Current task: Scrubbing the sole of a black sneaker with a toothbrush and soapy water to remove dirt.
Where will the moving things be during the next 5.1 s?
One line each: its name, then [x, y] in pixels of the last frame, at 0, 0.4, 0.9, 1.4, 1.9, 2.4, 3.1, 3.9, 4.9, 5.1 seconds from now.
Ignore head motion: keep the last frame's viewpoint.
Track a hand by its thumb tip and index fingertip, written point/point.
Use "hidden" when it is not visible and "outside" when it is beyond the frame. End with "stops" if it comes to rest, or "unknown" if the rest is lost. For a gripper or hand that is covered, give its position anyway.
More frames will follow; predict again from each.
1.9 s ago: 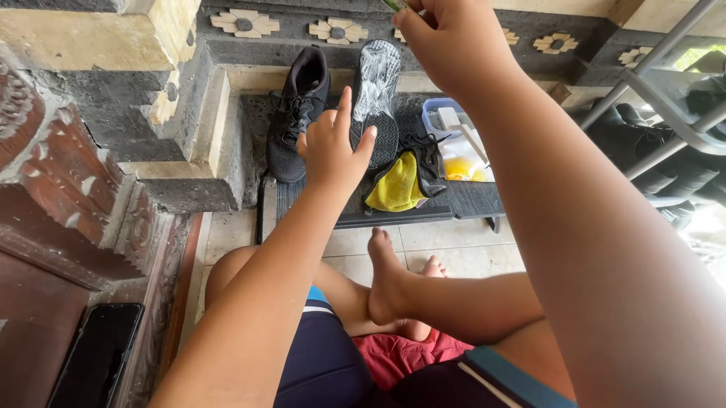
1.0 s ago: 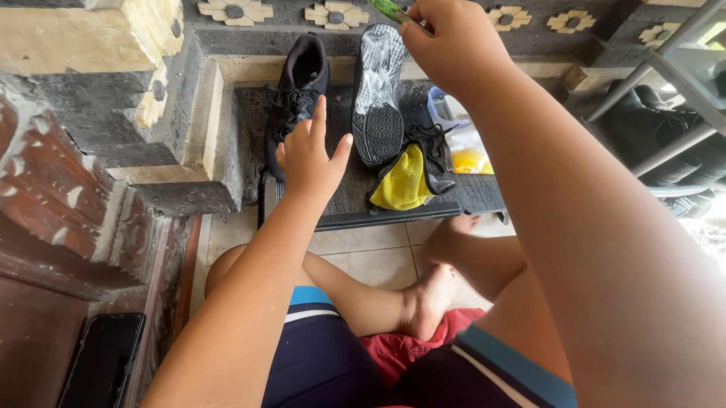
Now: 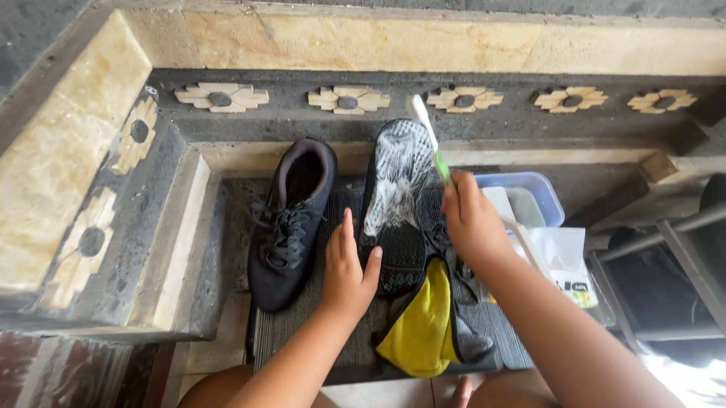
green and white toothbrush: [438, 158] [439, 196] [436, 198] [440, 183] [430, 197] [439, 179] [433, 154] [420, 172] [452, 193] [447, 206]
left hand: [377, 248]/[347, 208] [387, 261]/[350, 223] [387, 265]/[357, 230] [386, 264]/[356, 235] stops
right hand: [452, 190]/[450, 194] [454, 226]/[456, 223] [460, 220]/[457, 211] [462, 210]/[457, 204] [457, 217]/[446, 215] [462, 204]/[456, 202] [450, 182]/[450, 172] [446, 195]/[442, 190] [480, 210]/[469, 212] [473, 224]/[462, 222]

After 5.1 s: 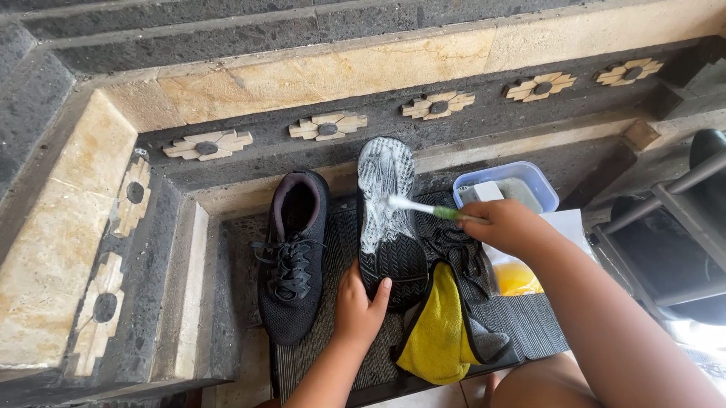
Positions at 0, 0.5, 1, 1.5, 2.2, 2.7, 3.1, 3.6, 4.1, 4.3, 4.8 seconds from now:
black sneaker with soapy sole: [389, 223] [389, 222] [390, 222] [390, 222] [392, 221] [391, 222] [389, 218] [397, 199] [384, 197] [371, 198] [378, 198]
green and white toothbrush: [440, 212] [447, 204] [481, 191] [488, 206] [481, 213] [481, 217] [485, 211] [483, 216] [487, 214] [491, 206] [483, 214]
left hand: [387, 279]/[360, 256] [386, 280]/[358, 257] [387, 279]/[361, 256] [388, 279]/[364, 255] [390, 279]/[363, 255] [399, 281]/[375, 255] [388, 273]/[373, 250] [395, 264]/[378, 237] [382, 262]/[342, 234] [372, 260]/[335, 237] [376, 261]/[343, 237]
right hand: [468, 225]/[458, 224] [477, 216]/[469, 219] [507, 209]/[507, 220] [522, 237]/[511, 199] [494, 219]/[492, 215] [494, 225]/[491, 226] [498, 219]/[498, 218] [495, 222]/[494, 225] [501, 225]/[496, 221] [506, 215]/[503, 214] [499, 222]/[494, 229]

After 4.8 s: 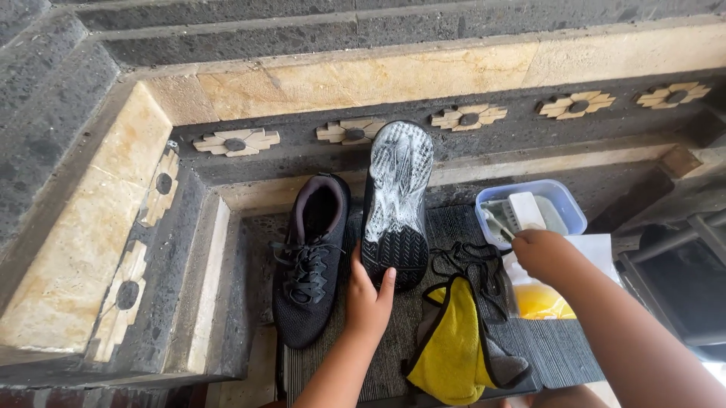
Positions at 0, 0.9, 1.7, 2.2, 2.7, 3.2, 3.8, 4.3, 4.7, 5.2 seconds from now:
green and white toothbrush: [504, 231] [509, 234] [424, 247] [421, 248] [429, 252] [428, 250] [417, 240] [412, 256] [414, 256] [429, 251]
left hand: [390, 271]/[358, 243] [375, 270]/[364, 247] stops
right hand: [521, 241]/[514, 248] [530, 247]/[520, 244] [440, 258]/[441, 245] [437, 257]/[431, 242] [447, 260]/[440, 245] [450, 260]/[435, 243] [436, 250]/[423, 232] [431, 261]/[417, 250] [434, 261]/[420, 252] [444, 260]/[435, 248]

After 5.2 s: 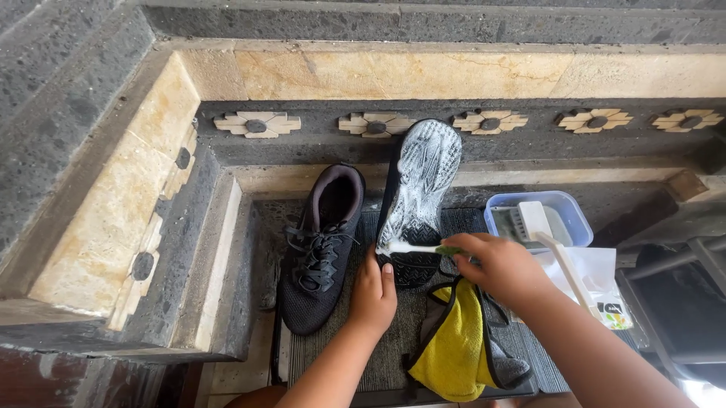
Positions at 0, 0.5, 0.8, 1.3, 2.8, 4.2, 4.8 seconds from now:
green and white toothbrush: [440, 249] [450, 239] [448, 246] [447, 247] [445, 261] [440, 239] [430, 243]
right hand: [455, 259]/[447, 247] [466, 253]/[467, 244] [465, 257]/[463, 251] [461, 262]/[460, 256] [462, 270]/[455, 260] [453, 252]/[456, 244] [441, 254]/[449, 253]

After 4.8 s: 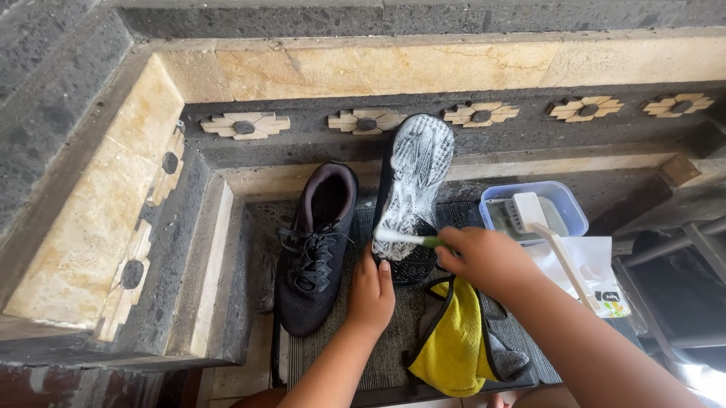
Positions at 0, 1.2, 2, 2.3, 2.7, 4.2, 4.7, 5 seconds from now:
green and white toothbrush: [425, 240] [451, 233] [448, 256] [469, 222] [510, 216] [519, 231] [509, 232] [503, 230]
right hand: [437, 251]/[445, 250] [461, 245]/[463, 239] [460, 264]/[464, 263] [473, 246]/[474, 236] [512, 239]/[520, 241] [527, 262]/[533, 246] [533, 263]/[526, 248] [523, 249]/[521, 247]

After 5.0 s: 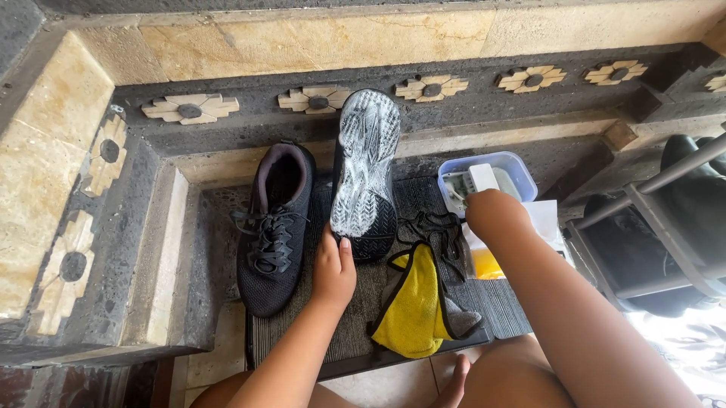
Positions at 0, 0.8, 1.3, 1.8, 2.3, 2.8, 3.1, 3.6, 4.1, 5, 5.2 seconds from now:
green and white toothbrush: [461, 198] [468, 187] [478, 193] [474, 200] [475, 160] [421, 205] [415, 207] [423, 210] [424, 203] [417, 207] [427, 209]
right hand: [479, 215]/[478, 213] [486, 212]/[480, 201] [493, 199]/[488, 196] [480, 207]/[480, 203] [483, 181]/[487, 158] [434, 208]/[430, 204] [426, 210]/[429, 211] [430, 211]/[434, 212] [436, 206]/[437, 204] [428, 209]/[430, 213] [434, 211]/[440, 211]

